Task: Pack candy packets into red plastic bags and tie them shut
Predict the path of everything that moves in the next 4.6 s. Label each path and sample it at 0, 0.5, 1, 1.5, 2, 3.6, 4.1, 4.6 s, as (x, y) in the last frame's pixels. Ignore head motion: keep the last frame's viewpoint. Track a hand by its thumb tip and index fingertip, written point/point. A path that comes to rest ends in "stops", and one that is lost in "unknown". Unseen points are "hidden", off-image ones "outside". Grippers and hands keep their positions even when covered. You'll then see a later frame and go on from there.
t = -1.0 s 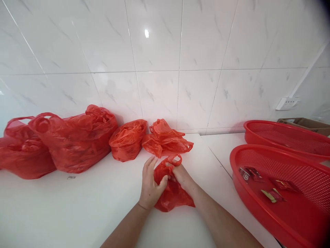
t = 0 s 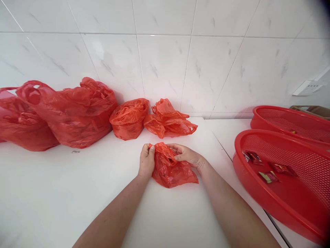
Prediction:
red plastic bag: (172, 167) (173, 166) (176, 165) (180, 160) (183, 163) (77, 145) (67, 159) (67, 159)
red plastic bag: (174, 120) (174, 120) (174, 120) (174, 120) (174, 120) (174, 120) (170, 118) (168, 107)
left hand: (154, 146)/(154, 152) (163, 152)/(164, 153) (165, 156)/(168, 156) (163, 154)/(165, 155) (167, 161)/(170, 166) (96, 146)/(71, 145) (129, 143)/(127, 136) (132, 145)/(132, 138)
right hand: (174, 159)/(166, 146) (174, 150)/(172, 151) (182, 143)/(178, 139) (196, 141)/(194, 138) (199, 146)/(195, 140) (176, 144)/(176, 149) (173, 120)/(170, 112) (181, 103)/(181, 105)

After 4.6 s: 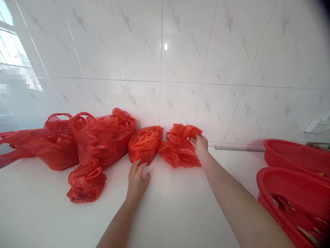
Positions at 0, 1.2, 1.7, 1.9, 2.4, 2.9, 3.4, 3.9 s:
red plastic bag: (184, 136) (202, 232) (217, 231) (191, 182) (197, 191) (198, 195) (197, 219) (197, 216)
left hand: (147, 172)/(148, 164) (172, 159)/(170, 148) (180, 209)/(184, 206) (162, 182)/(166, 180) (212, 243)/(210, 218) (171, 180)/(159, 169) (176, 187)/(178, 190) (170, 180)/(170, 181)
right hand: (196, 133)/(195, 135) (219, 191)/(221, 200) (229, 190)/(228, 191) (241, 182)/(238, 179) (206, 193)/(205, 200) (228, 180)/(221, 185) (229, 191)/(230, 185) (214, 218)/(207, 216)

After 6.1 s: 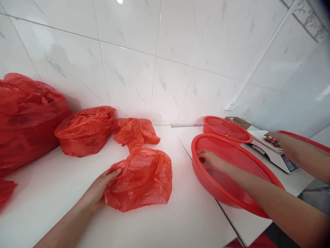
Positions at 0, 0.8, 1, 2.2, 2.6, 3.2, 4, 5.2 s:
red plastic bag: (140, 180) (139, 182) (139, 183) (135, 179) (134, 179) (135, 179) (135, 177) (136, 158)
dark red and white candy packets: (202, 159) (151, 157) (135, 169) (136, 166) (136, 166) (136, 166) (136, 166) hidden
red and green candy packets: hidden hidden hidden hidden hidden (184, 148) (133, 174) hidden
left hand: (125, 169)/(128, 164) (121, 169)/(126, 165) (120, 168)/(126, 166) (121, 167)/(127, 164) (122, 166)/(128, 163) (121, 167)/(128, 161) (111, 161)/(116, 161) (94, 167)/(76, 150)
right hand: (202, 166)/(198, 163) (156, 161)/(144, 161) (141, 170)/(129, 171) unknown

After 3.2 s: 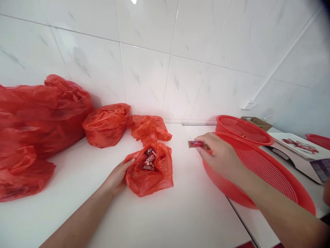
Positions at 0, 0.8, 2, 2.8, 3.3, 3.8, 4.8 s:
red plastic bag: (150, 170) (149, 168) (152, 151) (156, 160) (145, 180) (150, 171) (153, 174)
red and green candy packets: (199, 145) (148, 166) hidden hidden hidden hidden hidden
left hand: (137, 158)/(143, 154) (129, 152)/(133, 152) (117, 155)/(102, 140) (137, 155)/(140, 154) unknown
right hand: (200, 148)/(195, 145) (169, 168)/(168, 168) (187, 153)/(181, 129) (184, 142)/(184, 148) (133, 173)/(141, 170) (148, 154)/(146, 156) (151, 159)/(147, 155)

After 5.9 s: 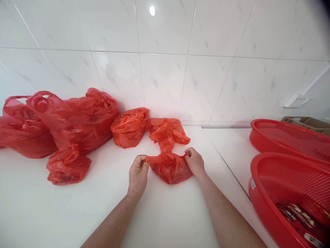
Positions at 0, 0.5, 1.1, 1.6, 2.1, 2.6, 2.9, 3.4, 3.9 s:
red plastic bag: (171, 168) (172, 169) (103, 164) (73, 179) stops
red plastic bag: (164, 136) (164, 136) (164, 136) (164, 136) (169, 141) (171, 162) (169, 161) (167, 150) (162, 162)
left hand: (149, 160)/(151, 162) (163, 172)/(153, 149) (96, 164)/(97, 154) (157, 143)/(159, 135) (159, 164)/(164, 152) (163, 176)/(166, 174) (156, 170)/(161, 168) (149, 159)/(148, 151) (161, 168)/(159, 164)
right hand: (188, 157)/(186, 153) (180, 154)/(181, 160) (169, 163)/(168, 167) (170, 161)/(169, 166) (182, 146)/(183, 142) (178, 153)/(175, 154) (174, 158)/(176, 159) (182, 151)/(182, 150) (169, 159)/(165, 157)

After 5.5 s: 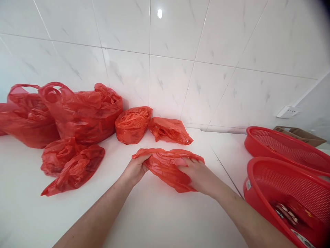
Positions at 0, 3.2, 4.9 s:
red and gold candy packets: (303, 212) (265, 159) (169, 165)
right hand: (193, 183)/(180, 171) (259, 158)/(245, 150) unknown

